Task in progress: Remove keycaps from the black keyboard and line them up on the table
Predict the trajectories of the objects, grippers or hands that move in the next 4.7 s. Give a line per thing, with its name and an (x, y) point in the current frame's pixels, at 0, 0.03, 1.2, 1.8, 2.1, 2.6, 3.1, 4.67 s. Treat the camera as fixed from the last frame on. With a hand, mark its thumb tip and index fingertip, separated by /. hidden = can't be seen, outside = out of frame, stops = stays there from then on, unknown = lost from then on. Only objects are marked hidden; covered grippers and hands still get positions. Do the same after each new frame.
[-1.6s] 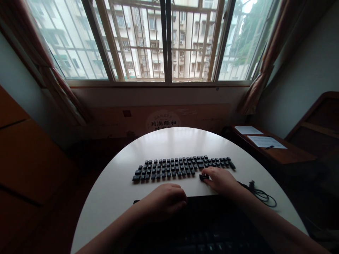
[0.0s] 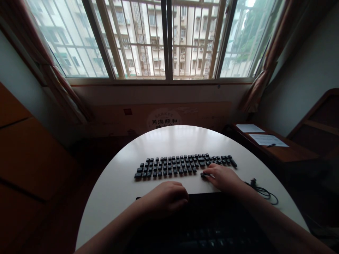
wire keycap puller: hidden hidden hidden hidden hidden hidden (268, 183) (266, 212)
left hand: (185, 204)/(188, 205) (185, 204)/(188, 205) (185, 205)/(187, 206) (185, 205)/(188, 206) (185, 205)/(188, 206) (185, 200)/(186, 203) (157, 169)/(158, 174) (149, 231)/(148, 210)
right hand: (207, 177)/(203, 174) (207, 177)/(203, 174) (205, 171)/(201, 171) (206, 171)/(202, 170) (205, 170)/(202, 170) (214, 154)/(209, 156) (273, 170)/(251, 175) (255, 208)/(251, 209)

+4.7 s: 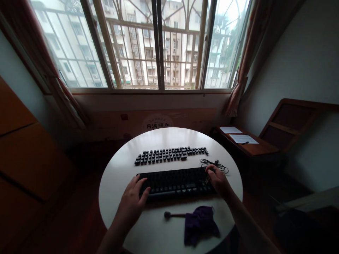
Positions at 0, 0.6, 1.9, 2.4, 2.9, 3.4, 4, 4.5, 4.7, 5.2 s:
wire keycap puller: (213, 171) (220, 170) (218, 172) (226, 172) (185, 214) (180, 220) (180, 220) (182, 214) (184, 212) hidden
small black keycap: hidden hidden hidden hidden (169, 200) (166, 204) (164, 202) (159, 201) (157, 204) hidden
left hand: (146, 187)/(145, 179) (154, 192)/(156, 186) (157, 194)/(157, 185) (157, 194)/(157, 185) (167, 206)/(169, 195) (163, 204)/(169, 197) (162, 205)/(166, 203) (155, 207)/(161, 206) (155, 205)/(159, 206) (169, 209)/(166, 214)
right hand: (207, 170)/(207, 172) (217, 166)/(215, 171) (214, 171)/(213, 174) (224, 168)/(221, 172) (181, 219)/(176, 220) (174, 227)/(168, 227) (175, 226)/(169, 224) (178, 222)/(171, 220) (181, 216)/(174, 213) (185, 214)/(176, 208)

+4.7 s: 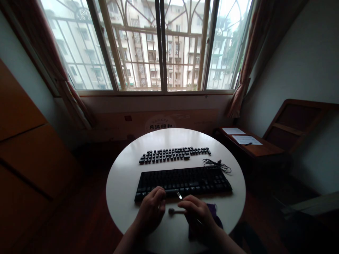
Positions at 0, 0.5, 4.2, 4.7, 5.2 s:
wire keycap puller: (188, 207) hidden hidden (232, 166) (227, 166)
small black keycap: (162, 200) hidden (190, 154) stops
left hand: (161, 201)/(164, 201) (174, 205)/(171, 209) unknown
right hand: (185, 211)/(178, 208) (189, 209)/(181, 203) (190, 156)/(191, 155) (236, 155)/(224, 164) unknown

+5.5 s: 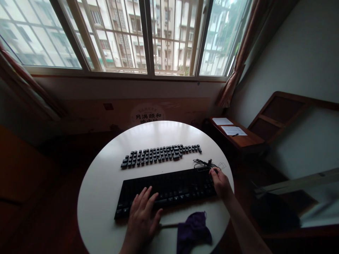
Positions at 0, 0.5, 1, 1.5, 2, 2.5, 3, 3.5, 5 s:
wire keycap puller: (216, 171) (215, 170) (214, 174) (216, 171) (215, 172) (216, 177) (222, 175) (179, 222) (169, 201)
left hand: (157, 209)/(157, 195) (157, 207)/(158, 194) (157, 207)/(158, 194) (157, 207)/(158, 194) (157, 207)/(158, 194) (157, 207)/(159, 194) (156, 207)/(158, 194) (160, 223)/(161, 208) (137, 230)/(144, 209)
right hand: (212, 170)/(210, 175) (211, 170)/(210, 175) (211, 175)/(209, 178) (213, 171)/(211, 175) (211, 172)/(210, 177) (211, 177)/(209, 180) (217, 173)/(215, 176) (174, 227)/(166, 227) (162, 196)/(160, 194)

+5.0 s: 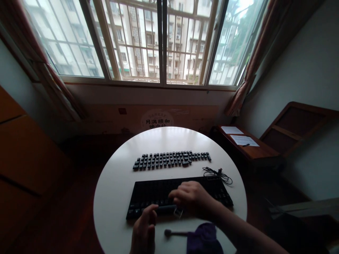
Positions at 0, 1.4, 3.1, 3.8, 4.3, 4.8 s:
wire keycap puller: (181, 205) (206, 168) (232, 182) (232, 186) (241, 190) (204, 209)
small black keycap: hidden hidden hidden hidden (230, 197) (190, 197)
left hand: (151, 229)/(156, 210) (155, 217)/(160, 222) (166, 213)/(166, 212) (165, 211)/(167, 213) (165, 210)/(166, 213) (168, 217)/(168, 213)
right hand: (175, 199)/(173, 197) (194, 162)/(194, 160) (227, 177)/(222, 181) (226, 183)/(225, 188) (236, 183)/(232, 187) (200, 208)/(195, 208)

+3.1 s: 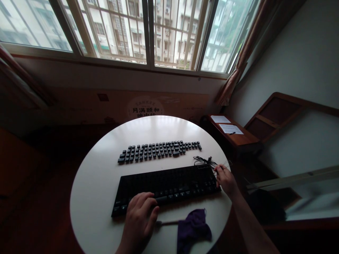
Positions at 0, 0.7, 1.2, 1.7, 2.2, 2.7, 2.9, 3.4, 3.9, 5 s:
wire keycap puller: (220, 171) (221, 174) (228, 178) (195, 201) (174, 228) (183, 210) (179, 214) (167, 221) (199, 163) (196, 157)
small black keycap: hidden hidden (218, 185) (180, 190) (155, 215) (153, 215) (153, 215) (153, 218) (185, 155) (187, 153)
left hand: (155, 208)/(156, 207) (154, 206)/(156, 208) (153, 205)/(156, 207) (157, 213)/(157, 208) (153, 218)/(155, 218) (146, 216)/(151, 220) (152, 219)/(154, 221) (154, 223)/(157, 225) (148, 221)/(154, 205) (145, 218)/(152, 207)
right hand: (217, 166)/(211, 170) (215, 173)/(214, 177) (225, 172)/(221, 175) (190, 201)/(185, 200) (168, 238)/(162, 233) (182, 215)/(173, 208) (173, 216)/(166, 214) (159, 221)/(155, 221) (187, 158)/(185, 156) (187, 154)/(187, 151)

